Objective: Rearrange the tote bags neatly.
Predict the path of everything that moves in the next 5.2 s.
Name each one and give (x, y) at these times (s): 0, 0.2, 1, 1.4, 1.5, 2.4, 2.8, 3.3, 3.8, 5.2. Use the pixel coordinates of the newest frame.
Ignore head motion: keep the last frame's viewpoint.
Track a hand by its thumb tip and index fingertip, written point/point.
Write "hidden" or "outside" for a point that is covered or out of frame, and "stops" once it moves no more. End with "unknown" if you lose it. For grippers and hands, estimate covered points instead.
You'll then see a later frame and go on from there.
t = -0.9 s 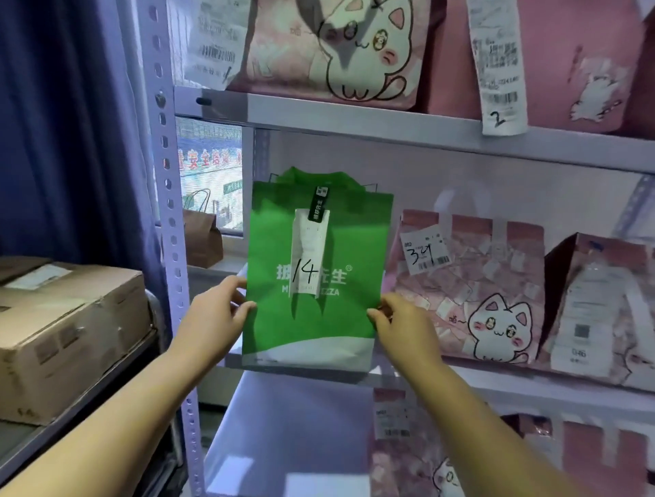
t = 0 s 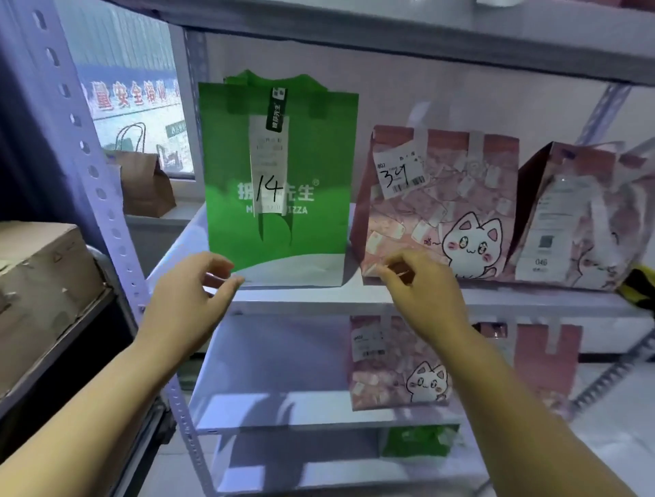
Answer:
plain pink tote bag with receipt 366: (534, 364) (534, 364) (534, 364) (534, 364) (534, 364) (575, 411) (532, 441) (351, 428) (280, 384) (278, 351)
left hand: (240, 275)/(234, 269) (288, 318)/(283, 312) (522, 425)/(526, 424) (510, 402)/(501, 394) (500, 391)/(486, 378) (530, 426)/(524, 413) (496, 484)/(489, 464) (298, 486)/(293, 466) (220, 416)/(217, 400) (306, 473)/(299, 453)
right hand: (381, 265)/(379, 267) (411, 310)/(411, 309) (635, 431)/(634, 435) (611, 405)/(609, 408) (591, 398)/(592, 395) outside/(645, 433) (633, 477)/(616, 460) (434, 443)/(429, 433) (341, 409)/(338, 396) (392, 460)/(391, 455)

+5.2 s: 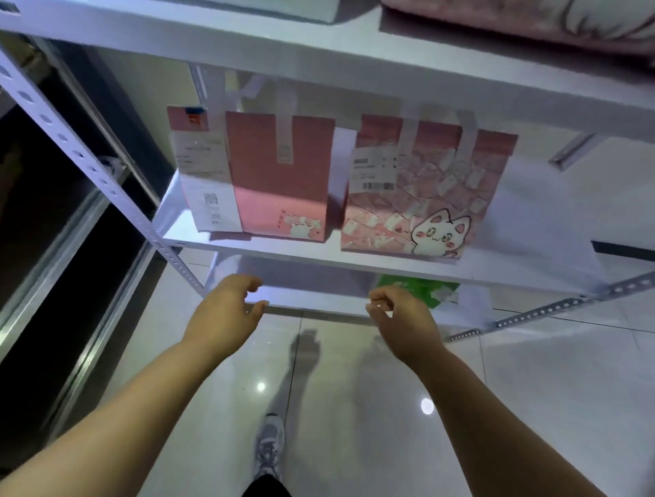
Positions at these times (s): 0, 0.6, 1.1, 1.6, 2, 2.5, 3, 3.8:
green Mister Pizza tote bag with barcode tag: (420, 290) (420, 290) (420, 290) (420, 290) (418, 298) (438, 357) (504, 419) outside
left hand: (264, 297)/(261, 277) (400, 386)/(392, 371) (385, 337)/(382, 328) (380, 303)/(374, 284) (379, 308)/(381, 297) (390, 357)/(390, 354) (436, 405)/(427, 406) (536, 344)/(541, 342)
right hand: (368, 303)/(368, 297) (508, 380)/(504, 374) (458, 341)/(457, 336) (430, 315)/(441, 301) (432, 317)/(433, 309) (451, 368)/(446, 365) (505, 418)/(500, 413) (647, 354)/(639, 345)

